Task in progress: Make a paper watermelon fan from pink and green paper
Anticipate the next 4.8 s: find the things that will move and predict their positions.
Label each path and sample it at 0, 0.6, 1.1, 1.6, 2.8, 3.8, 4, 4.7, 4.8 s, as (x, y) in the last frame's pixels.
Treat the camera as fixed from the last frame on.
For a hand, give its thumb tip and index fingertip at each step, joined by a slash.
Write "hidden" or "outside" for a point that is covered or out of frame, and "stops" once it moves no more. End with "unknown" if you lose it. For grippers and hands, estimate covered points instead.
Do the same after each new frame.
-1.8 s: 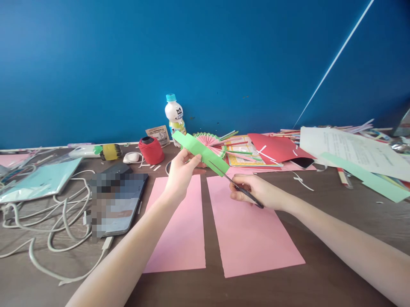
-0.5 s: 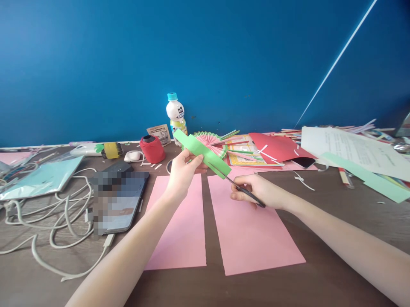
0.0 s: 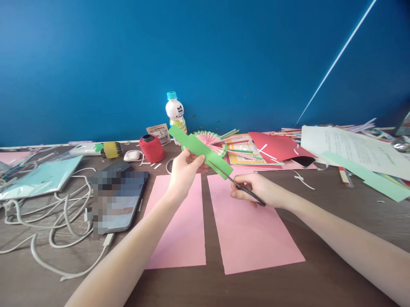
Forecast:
wide green paper strip: (204, 152) (207, 154) (205, 152) (208, 154) (209, 153) (213, 157) stops
left hand: (207, 156)/(204, 155) (206, 157)/(204, 157) (207, 158)/(205, 156) (208, 158)/(208, 158) (213, 165)/(214, 160) (218, 168)/(214, 162) (219, 168)/(213, 159) (219, 167)/(209, 158) (219, 167)/(209, 158)
right hand: (229, 198)/(240, 196) (229, 199)/(242, 196) (229, 197)/(240, 196) (228, 197)/(238, 196) (230, 195)/(229, 177) (229, 197)/(225, 163) stops

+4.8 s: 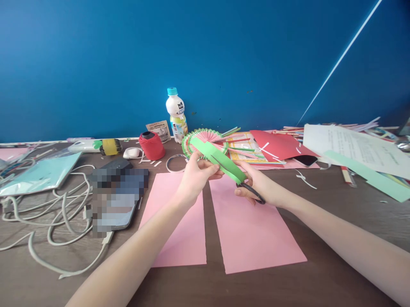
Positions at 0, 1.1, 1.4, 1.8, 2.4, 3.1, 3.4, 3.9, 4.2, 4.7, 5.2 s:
wide green paper strip: (218, 155) (224, 159) stops
narrow green paper strip: (230, 175) (229, 177) (231, 177) (231, 178) (232, 177) (232, 178) (232, 179) (237, 182) stops
left hand: (220, 165)/(210, 156) (216, 161)/(215, 167) (219, 163)/(218, 169) (221, 164)/(218, 171) (221, 165)/(219, 172) (221, 165)/(218, 173) (220, 164)/(218, 171) (221, 163)/(219, 172) (222, 164)/(220, 173) (222, 165)/(221, 174) (215, 161)/(215, 169)
right hand: (230, 195)/(227, 163) (230, 195)/(226, 167) (231, 193)/(225, 169) (231, 192)/(224, 169) (231, 191)/(226, 173) (231, 191)/(228, 175) (231, 194)/(227, 173) (231, 197)/(226, 173) (231, 194)/(226, 172) (231, 196)/(226, 169) (231, 196)/(225, 168)

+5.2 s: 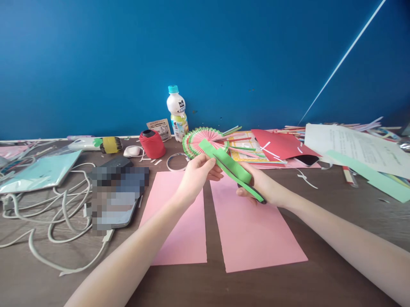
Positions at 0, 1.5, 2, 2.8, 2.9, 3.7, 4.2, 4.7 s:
wide green paper strip: (227, 159) (233, 165) (233, 165) (236, 167) stops
narrow green paper strip: (239, 181) (246, 185) (246, 185) (244, 185) stops
left hand: (216, 159)/(216, 167) (224, 166)/(224, 173) (223, 166)/(224, 172) (222, 164)/(222, 172) (222, 164)/(222, 172) (217, 160)/(216, 168) (222, 163)/(219, 171) (221, 164)/(220, 170)

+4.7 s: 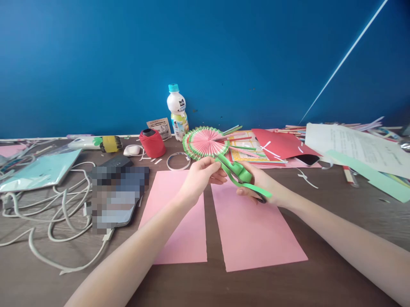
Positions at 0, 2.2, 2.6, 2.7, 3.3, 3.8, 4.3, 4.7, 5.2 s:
black-handled scissors: (250, 188) (300, 172) (300, 173) (299, 173) (296, 178) (307, 176) stops
wide green paper strip: (238, 168) (272, 143) stops
narrow green paper strip: (243, 185) (240, 220) (244, 207) (241, 207) (213, 218) (197, 214) (227, 180) (227, 173) (231, 178)
pink paper sheet: (254, 218) (255, 217) (242, 196) (241, 197) (249, 214) stops
pink paper sheet: (180, 222) (180, 222) (180, 222) (180, 222) (180, 222) (167, 216) (167, 207) stops
left hand: (222, 163)/(220, 170) (235, 186)/(233, 190) (220, 213)/(229, 213) (217, 216)/(223, 216) (197, 185)/(199, 189) (188, 179)/(186, 183) (220, 163)/(215, 167) (212, 172)/(207, 177) (183, 167)/(185, 166)
right hand: (231, 193)/(228, 169) (280, 179)/(297, 168) (279, 178)/(303, 171) (280, 178)/(302, 170) (281, 178)/(290, 173) (240, 205)/(248, 193) (224, 209)/(219, 205) (241, 174)/(244, 187) (243, 177)/(256, 181)

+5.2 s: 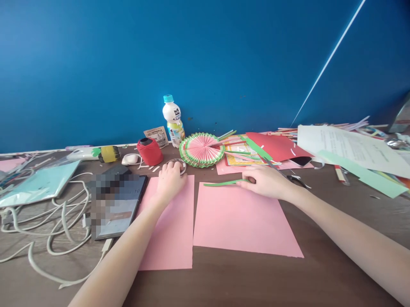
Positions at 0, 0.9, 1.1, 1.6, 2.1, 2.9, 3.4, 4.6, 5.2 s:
black-handled scissors: (293, 178) (293, 178) (293, 178) (293, 178) (293, 178) (293, 178) (293, 178) (285, 180) (271, 176)
narrow green paper strip: (225, 183) (241, 195) stops
thin roll of white tape: (176, 168) (223, 168) (223, 171) (219, 173) (223, 178) (217, 177) (216, 177) (212, 175) (207, 178)
left hand: (180, 174)/(182, 173) (220, 175)/(219, 176) (225, 181)/(230, 175) (221, 183)/(226, 174) (221, 183)/(225, 177) (217, 181)/(219, 176) (217, 180)/(219, 174) (216, 178)/(219, 173) (215, 176)/(218, 171)
right hand: (238, 182)/(251, 184) (236, 179)/(234, 157) (235, 183)/(228, 165) (236, 187)/(230, 178) (235, 178)/(239, 181) (240, 168)/(246, 169) (240, 167)/(246, 162) (290, 187)/(288, 179) (278, 178)/(261, 174)

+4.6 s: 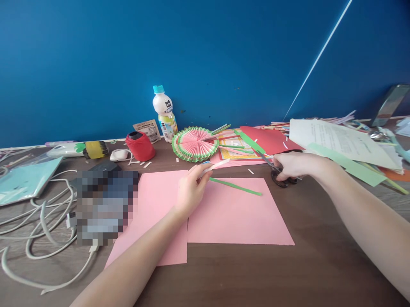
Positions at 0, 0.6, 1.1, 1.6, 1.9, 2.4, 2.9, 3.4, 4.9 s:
black-handled scissors: (277, 172) (264, 168) (256, 174) (255, 177) stops
thin roll of white tape: (204, 169) (200, 172) (194, 171) (197, 173) (199, 173) (202, 174) (203, 175) (203, 175) (200, 176)
left hand: (209, 172)/(212, 167) (208, 170)/(211, 165) (200, 168)/(204, 164) (203, 168)/(207, 164) (205, 168)/(209, 164) (208, 170)/(212, 165) (209, 171)/(212, 165) stops
right hand: (282, 180)/(280, 172) (271, 170)/(255, 167) (258, 185)/(248, 183) (257, 193)/(245, 183) (257, 192)/(246, 183) (257, 195)/(246, 184) stops

